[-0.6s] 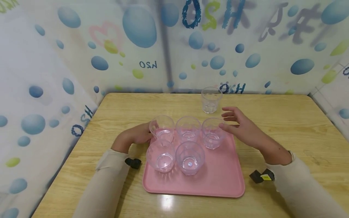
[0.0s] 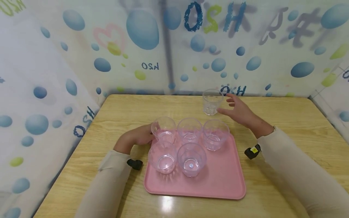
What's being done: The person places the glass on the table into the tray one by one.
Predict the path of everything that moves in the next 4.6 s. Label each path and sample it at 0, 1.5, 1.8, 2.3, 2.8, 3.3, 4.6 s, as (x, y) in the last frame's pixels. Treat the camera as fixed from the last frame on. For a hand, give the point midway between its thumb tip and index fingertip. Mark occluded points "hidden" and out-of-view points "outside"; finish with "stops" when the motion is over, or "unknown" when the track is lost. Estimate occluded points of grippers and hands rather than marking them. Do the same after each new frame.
clear plastic glass: (212, 102) (212, 102) (213, 104) (217, 107) (230, 108) (243, 115) (234, 154)
right hand: (219, 101) (211, 98) (211, 100) (215, 103) (229, 103) (243, 111) (230, 151)

